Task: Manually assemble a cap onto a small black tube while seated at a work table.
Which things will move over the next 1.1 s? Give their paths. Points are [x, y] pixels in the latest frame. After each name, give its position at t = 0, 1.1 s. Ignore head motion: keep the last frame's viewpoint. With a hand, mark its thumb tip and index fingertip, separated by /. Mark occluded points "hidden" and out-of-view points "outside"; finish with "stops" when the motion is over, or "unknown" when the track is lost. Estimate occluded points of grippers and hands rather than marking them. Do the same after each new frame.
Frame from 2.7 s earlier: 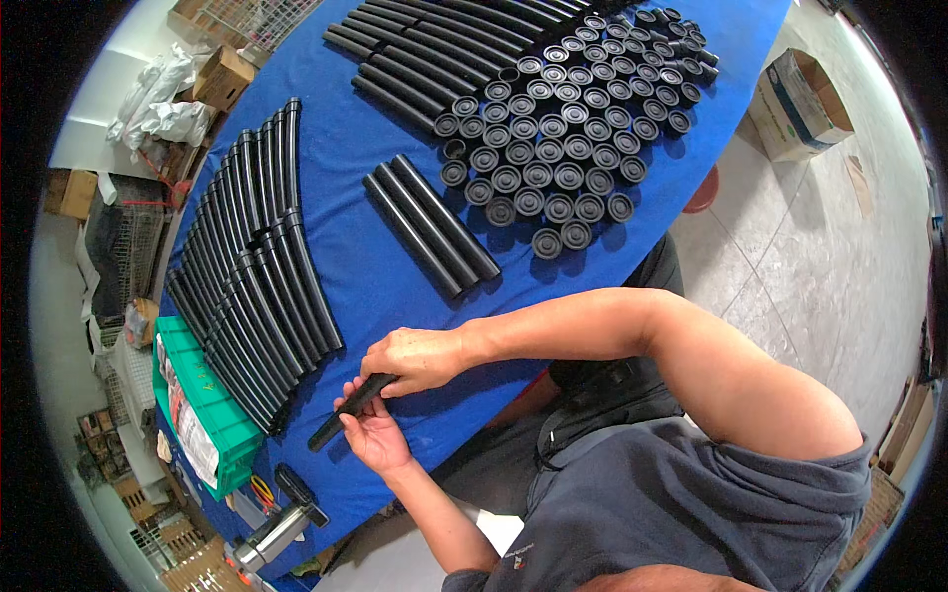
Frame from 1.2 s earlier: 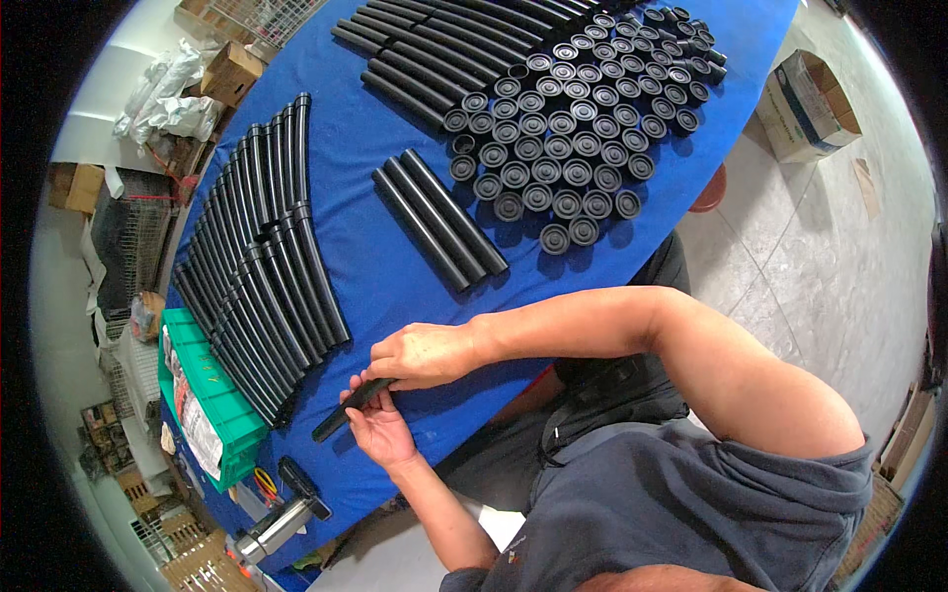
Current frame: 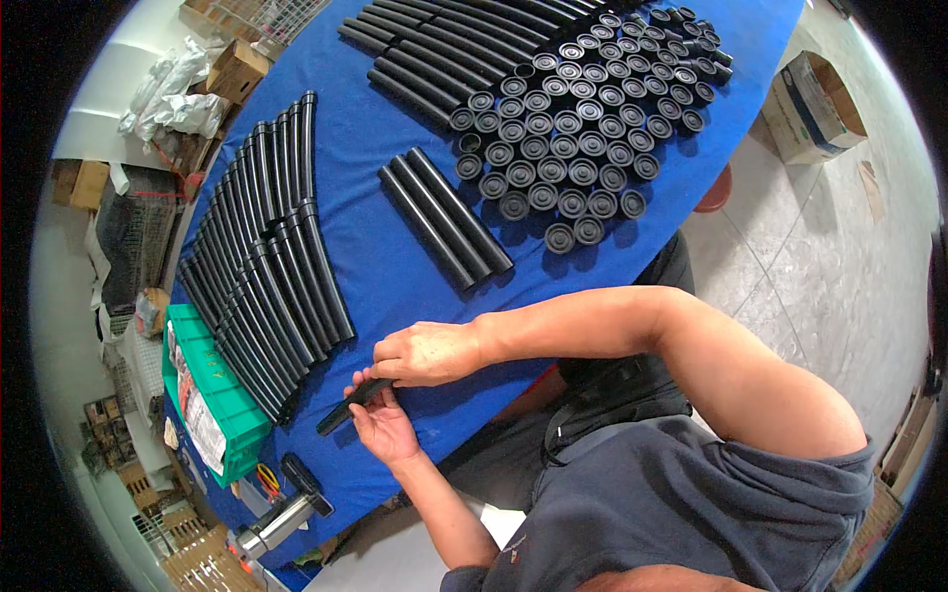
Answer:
black plastic tube with cap: [357, 398] [403, 404]
left hand: [351, 410]/[346, 390] [411, 442]/[389, 424]
right hand: [400, 390]/[376, 374] [405, 376]/[403, 371]

